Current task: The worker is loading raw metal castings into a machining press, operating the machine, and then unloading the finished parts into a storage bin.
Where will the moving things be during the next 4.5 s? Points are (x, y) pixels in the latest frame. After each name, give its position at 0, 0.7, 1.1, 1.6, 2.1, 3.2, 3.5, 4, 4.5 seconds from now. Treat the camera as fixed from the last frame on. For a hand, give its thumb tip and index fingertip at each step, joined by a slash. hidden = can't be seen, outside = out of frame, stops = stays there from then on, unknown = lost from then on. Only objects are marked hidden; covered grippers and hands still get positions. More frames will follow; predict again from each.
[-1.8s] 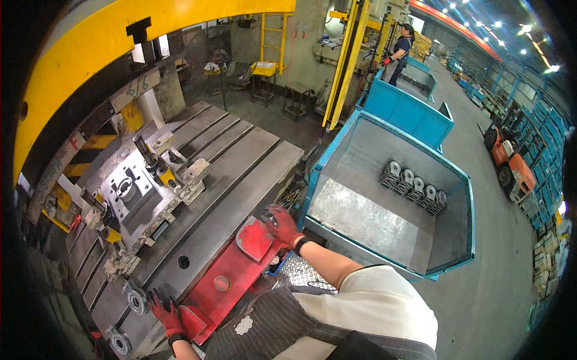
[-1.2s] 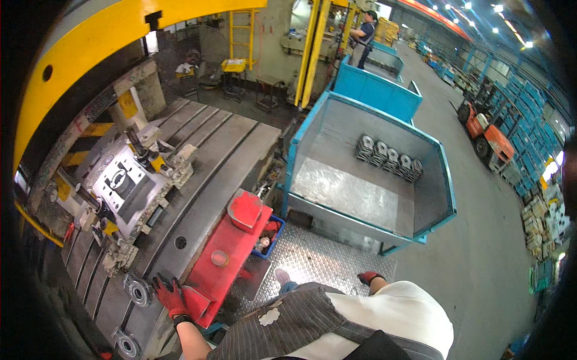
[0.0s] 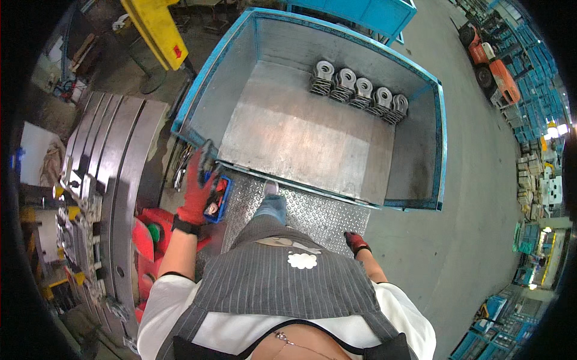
stack of metal castings: (322, 77) (322, 77) (325, 82) (305, 99) (305, 114) (232, 166) (150, 218) (108, 220) (111, 211)
left hand: (211, 172)/(198, 151) (288, 138)/(276, 118) (287, 143)/(276, 120) (284, 130)/(274, 117) (284, 112)/(293, 113) (198, 193)/(204, 179) (131, 242)/(132, 225) (103, 219)/(100, 232) (110, 200)/(101, 210)
right hand: (344, 233)/(348, 234) (340, 86)/(343, 85) (330, 76)/(338, 70) (316, 97)/(323, 95) (315, 110)/(311, 111) (247, 146)/(234, 155) (145, 201)/(139, 210) (104, 203)/(104, 203) (125, 187)/(105, 175)

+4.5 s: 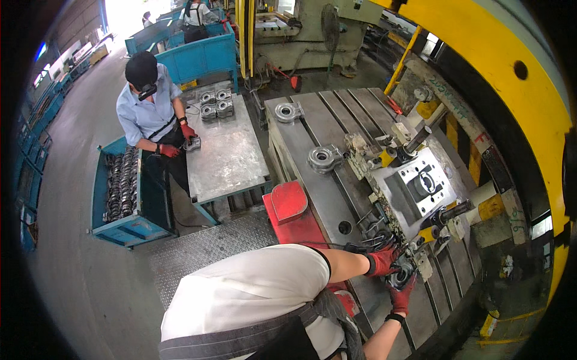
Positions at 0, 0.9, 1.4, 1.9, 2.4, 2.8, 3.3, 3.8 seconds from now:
stack of metal castings: (389, 259) (377, 242) stops
ring-shaped metal casting: hidden (401, 269) (401, 263) (434, 218) (430, 182) (429, 181) stops
left hand: (396, 271)/(400, 249) (330, 205)/(338, 185) (316, 211)/(328, 191) (314, 210)/(327, 191) (311, 211)/(327, 189) (310, 210)/(326, 189) (311, 209)/(326, 189) (314, 207)/(328, 187)
right hand: (388, 284)/(413, 272) (390, 285)/(419, 267) (405, 266)/(405, 260) (444, 216)/(442, 208) (419, 180)/(441, 189) (416, 178)/(442, 187) (413, 182)/(437, 182) (405, 224)/(424, 220)

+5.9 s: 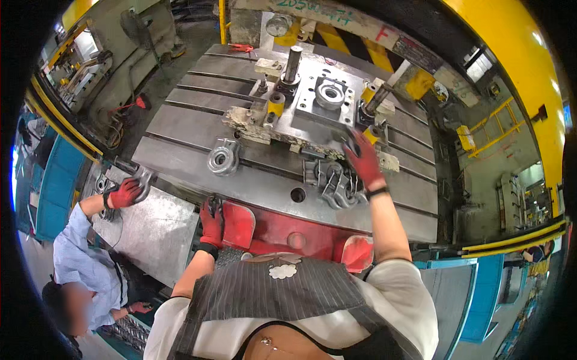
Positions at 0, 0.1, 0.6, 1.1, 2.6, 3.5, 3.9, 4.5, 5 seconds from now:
ring-shaped metal casting: (330, 93) (330, 93) (330, 93) (330, 93) (334, 84) (194, 151) (193, 159) stops
ring-shaped metal casting: hidden hidden hidden hidden hidden hidden (369, 186) (369, 162) (330, 90)
left hand: (215, 206)/(209, 198) (197, 207)/(210, 200) (210, 244)/(214, 221) (215, 229)/(215, 225) (347, 104)/(332, 75) (202, 167)/(188, 142) (250, 190)/(247, 167) (260, 202)/(255, 180) (259, 201)/(257, 182)
right hand: (344, 146)/(354, 128) (388, 202)/(394, 194) (355, 257)/(353, 251) (354, 259)/(353, 251) (356, 237)/(373, 227) (358, 235)/(372, 225) (371, 200)/(377, 181) (380, 153)/(372, 145) (320, 108)/(331, 94)

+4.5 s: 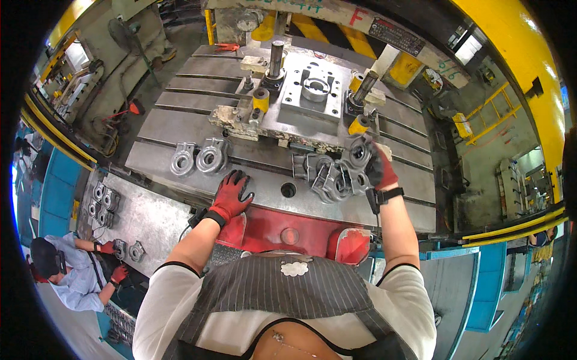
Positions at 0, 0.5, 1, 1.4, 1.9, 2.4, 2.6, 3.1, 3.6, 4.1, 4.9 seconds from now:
ring-shaped metal casting: (359, 153) (317, 82) (316, 86) (315, 86) (315, 86) (315, 86) (315, 86) (315, 86) (316, 86) (321, 81) (184, 156)
left hand: (251, 199)/(245, 177) (250, 199)/(247, 179) (250, 198)/(247, 178) (229, 190)/(221, 174) (215, 239)/(214, 227) (210, 246)/(210, 227) (214, 240)/(211, 227) (188, 185)/(190, 184) (323, 99)/(306, 78) (335, 95)/(314, 70) (189, 174)/(178, 147)
right hand: (369, 143)/(361, 135) (308, 102)/(318, 87) (310, 97)/(326, 82) (361, 189)/(367, 178) (351, 251)/(351, 244) (352, 249)/(350, 243) (350, 249)/(349, 241) (367, 233)/(377, 224) (353, 230)/(370, 219) (351, 231)/(370, 219) (358, 227)/(370, 216)

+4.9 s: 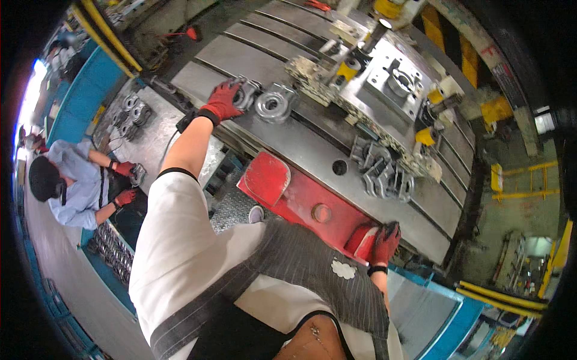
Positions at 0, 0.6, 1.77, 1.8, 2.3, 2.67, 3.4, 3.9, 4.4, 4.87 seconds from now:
ring-shaped metal casting: hidden (403, 188) (406, 79) stops
left hand: (240, 113)/(238, 81) (299, 154)/(305, 128) (301, 162)/(307, 142) (301, 162)/(307, 142) (301, 161)/(306, 142) (301, 154)/(301, 135) (266, 171)/(254, 161) (264, 175)/(255, 160) (259, 173)/(250, 159) (335, 90)/(334, 75)
right hand: (383, 229)/(398, 224) (396, 203)/(409, 187) (388, 78)/(407, 72) (391, 78)/(412, 71) (390, 83)/(409, 78) (403, 197)/(409, 189) (374, 196)/(381, 191) (378, 198)/(388, 194) (392, 218)/(402, 214) (381, 226)/(399, 221)

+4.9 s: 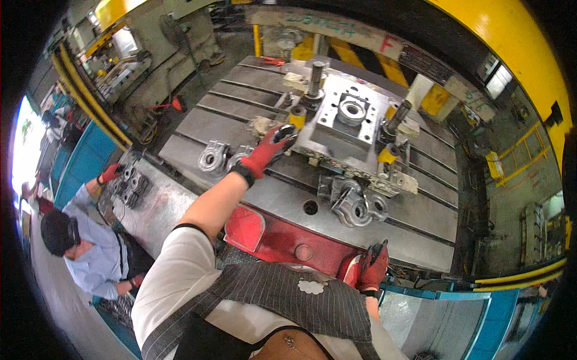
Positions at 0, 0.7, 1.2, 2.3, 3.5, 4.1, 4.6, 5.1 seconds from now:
ring-shaped metal casting: (352, 110) (355, 107) (317, 159) (209, 159) stops
ring-shaped metal casting: hidden hidden hidden (378, 209) (357, 108) (354, 109) stops
left hand: (288, 140)/(286, 126) (361, 120)/(348, 91) (312, 184)/(311, 140) (278, 201)/(282, 179) (282, 212)/(284, 195) (282, 214)/(284, 196) (282, 210)/(284, 193) (225, 216)/(228, 214)
right hand: (367, 253)/(385, 243) (366, 252)/(383, 243) (368, 251)/(381, 242) (376, 224)/(389, 209) (338, 117)/(356, 103) (335, 121)/(345, 107) (343, 139)/(359, 124) (383, 275)/(384, 272)

